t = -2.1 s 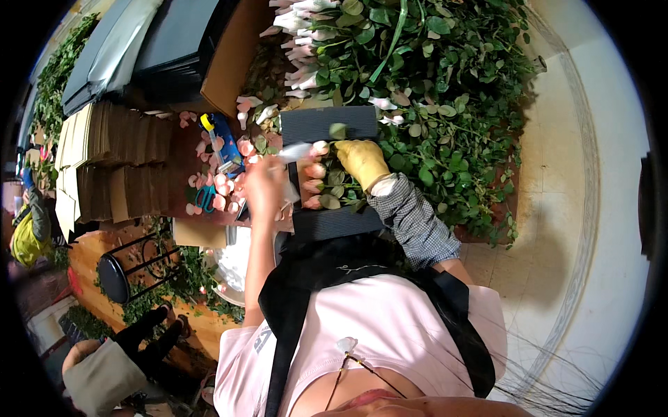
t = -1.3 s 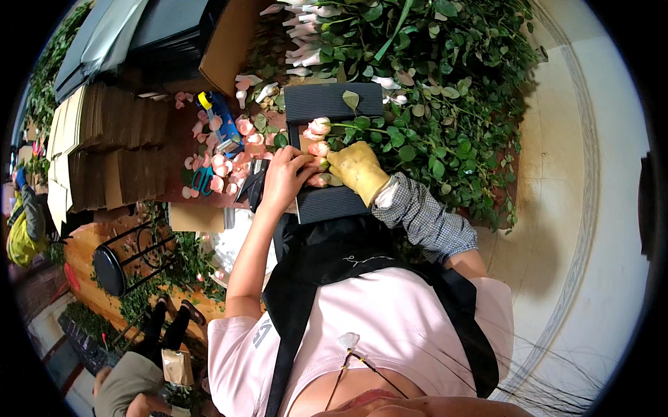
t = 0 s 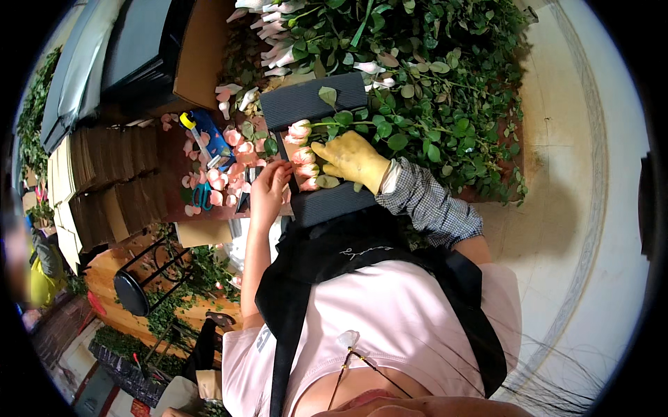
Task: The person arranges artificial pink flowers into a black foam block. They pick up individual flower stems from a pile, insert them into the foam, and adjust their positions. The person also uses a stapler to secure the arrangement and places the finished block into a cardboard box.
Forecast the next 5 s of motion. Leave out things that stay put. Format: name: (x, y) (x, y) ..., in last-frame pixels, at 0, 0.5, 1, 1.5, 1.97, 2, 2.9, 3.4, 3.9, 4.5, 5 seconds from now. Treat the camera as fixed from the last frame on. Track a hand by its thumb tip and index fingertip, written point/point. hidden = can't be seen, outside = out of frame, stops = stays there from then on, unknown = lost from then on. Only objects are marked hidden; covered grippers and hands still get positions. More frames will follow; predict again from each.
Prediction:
brown cardboard divider: hidden hidden hidden hidden hidden hidden hidden (117, 209) (283, 178) (310, 153) (308, 153)
left hand: (282, 167)/(285, 162) (284, 173)/(283, 168) (287, 156)/(284, 153) (304, 146)/(290, 138) (299, 147)/(287, 140) (297, 148)/(286, 141) (203, 171)/(199, 161) (130, 213)/(111, 225) (271, 189)/(274, 181) (324, 177)/(310, 137) (322, 177)/(308, 139)
right hand: (328, 167)/(319, 147) (321, 166)/(315, 149) (323, 150)/(326, 141) (321, 139)/(308, 125) (308, 137)/(298, 124) (306, 137)/(297, 123) (331, 134)/(323, 112) (335, 147)/(327, 125) (321, 188)/(317, 153) (313, 150)/(322, 153) (365, 202)/(355, 188)

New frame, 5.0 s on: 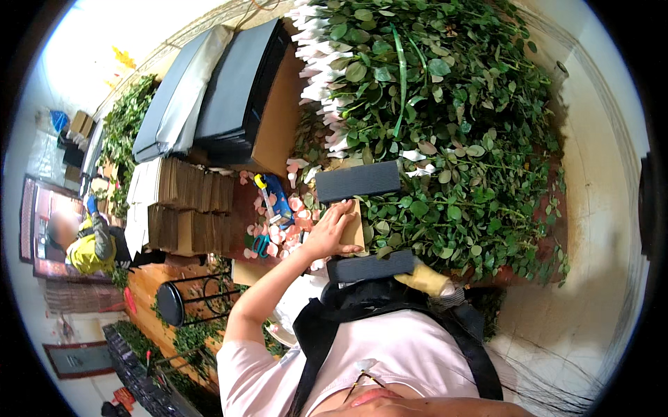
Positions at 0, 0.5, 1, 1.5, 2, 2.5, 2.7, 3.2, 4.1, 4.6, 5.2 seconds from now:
brown cardboard divider: (351, 226) (351, 225) (349, 210) hidden hidden hidden hidden hidden hidden hidden hidden
black stapler: (300, 254) (300, 254) (300, 254) (300, 254) (300, 254) (307, 252) (307, 247) (308, 239) (338, 248) (327, 272) (313, 244)
left hand: (360, 248)/(352, 214) (357, 244)/(354, 213) (346, 252)/(350, 220) (349, 241)/(316, 211) (353, 243)/(335, 227) (312, 265)/(294, 249) (314, 265)/(305, 254) (312, 257)/(295, 232) (336, 266)/(331, 256) (315, 276)/(321, 254) (317, 263)/(319, 248)
right hand: (394, 274)/(388, 262) (360, 257)/(366, 252) (344, 187)/(340, 164) (382, 231)/(377, 214) (376, 216)/(372, 197) (364, 233)/(352, 218) (363, 234)/(350, 219) (363, 234)/(352, 222) (361, 230)/(349, 220) (366, 226)/(357, 216) (366, 229)/(355, 218)

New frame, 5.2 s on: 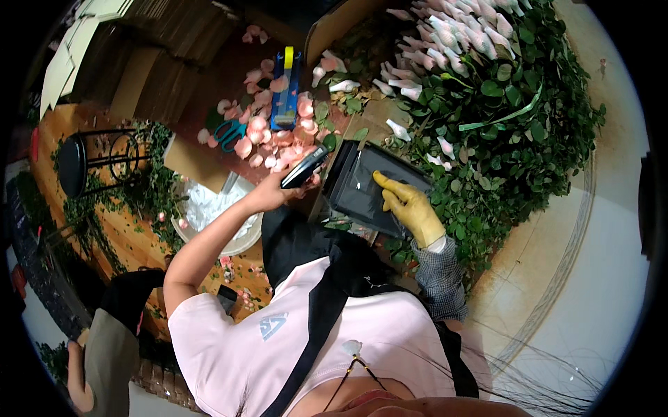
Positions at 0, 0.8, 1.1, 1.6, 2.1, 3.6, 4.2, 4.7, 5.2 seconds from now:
black corrugated wrapper: (378, 188) (383, 190) (400, 201) (400, 202) (391, 194) stops
black stapler: (304, 167) (334, 150) (313, 146) (413, 240) (408, 228) (280, 161) stops
left hand: (298, 193)/(307, 175) (331, 154)/(327, 166) (311, 166)/(309, 162) (376, 204)/(396, 183) (370, 196)/(379, 188) (272, 168)/(256, 157) (279, 169)/(274, 160) (264, 150)/(262, 143) (273, 127)/(275, 136)
right hand: (384, 195)/(377, 175) (381, 191)/(375, 171) (386, 222)/(389, 198) (402, 257)/(407, 258) (402, 243)/(392, 246) (272, 134)/(275, 140) (373, 196)/(386, 219) (282, 82)/(287, 80) (265, 193)/(259, 205)

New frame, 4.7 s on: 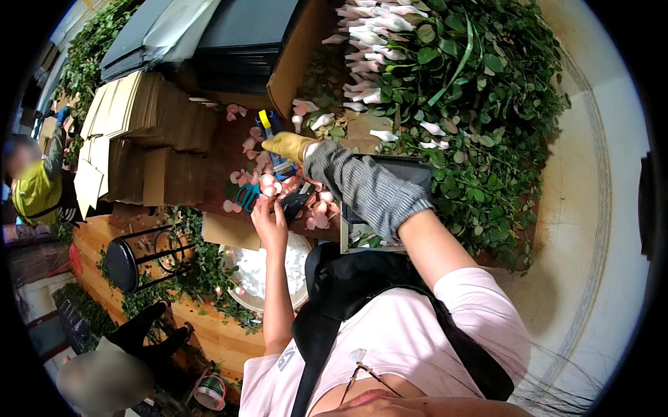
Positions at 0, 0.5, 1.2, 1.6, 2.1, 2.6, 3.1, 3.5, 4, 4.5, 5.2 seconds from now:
black corrugated wrapper: (397, 179) (397, 179) (397, 179) (397, 179) (379, 189) (369, 187) (368, 182) (381, 175) (500, 248) (498, 312) (361, 255)
bunch of pink roses: (454, 198) (454, 198) (454, 198) (454, 198) (441, 197) (437, 197) (437, 192) (449, 196) (497, 238) (504, 283) (383, 158)
strip of clear tape: hidden (277, 215) (437, 208) (421, 192) (420, 194) (409, 198) (409, 189) (421, 183) hidden hidden hidden
left hand: (277, 203)/(273, 199) (280, 183)/(285, 190) (444, 176)/(439, 178) (410, 146)/(425, 124) (403, 227)/(410, 221) (410, 186)/(430, 164) (336, 191)/(325, 173) (352, 184)/(340, 196) (451, 290)/(452, 238) (439, 317)/(450, 267) (292, 313)/(276, 287)
right hand: (264, 145)/(269, 141) (290, 235)/(290, 247) (439, 232)/(430, 237) (456, 198)/(443, 209) (432, 225)/(423, 230) (398, 230)/(390, 231) (415, 226)/(405, 223) (424, 228)/(418, 232) (488, 243)/(480, 227) (517, 286)/(512, 267) (344, 175)/(326, 165)

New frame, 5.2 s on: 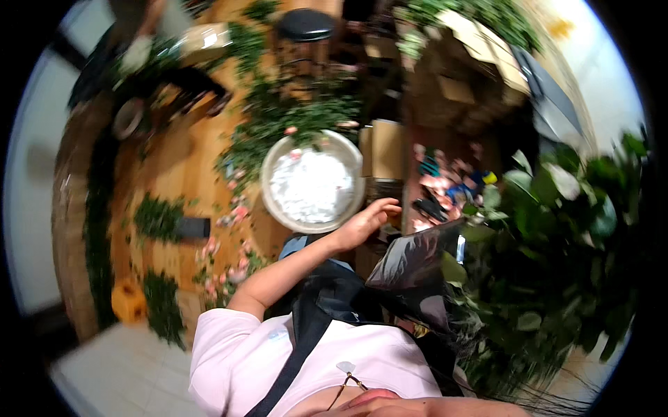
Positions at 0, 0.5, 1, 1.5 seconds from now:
black corrugated wrapper: (420, 273) (297, 251) (180, 277) (167, 267)
bunch of pink roses: (517, 266) (219, 224) (134, 268) (140, 253)
left hand: (386, 221)/(396, 202) (284, 281)/(284, 261) (187, 292)/(194, 286) (184, 279)/(190, 284)
right hand: (499, 246)/(493, 232) (279, 186)/(273, 183) (183, 213)/(189, 207) (295, 229)/(299, 227)

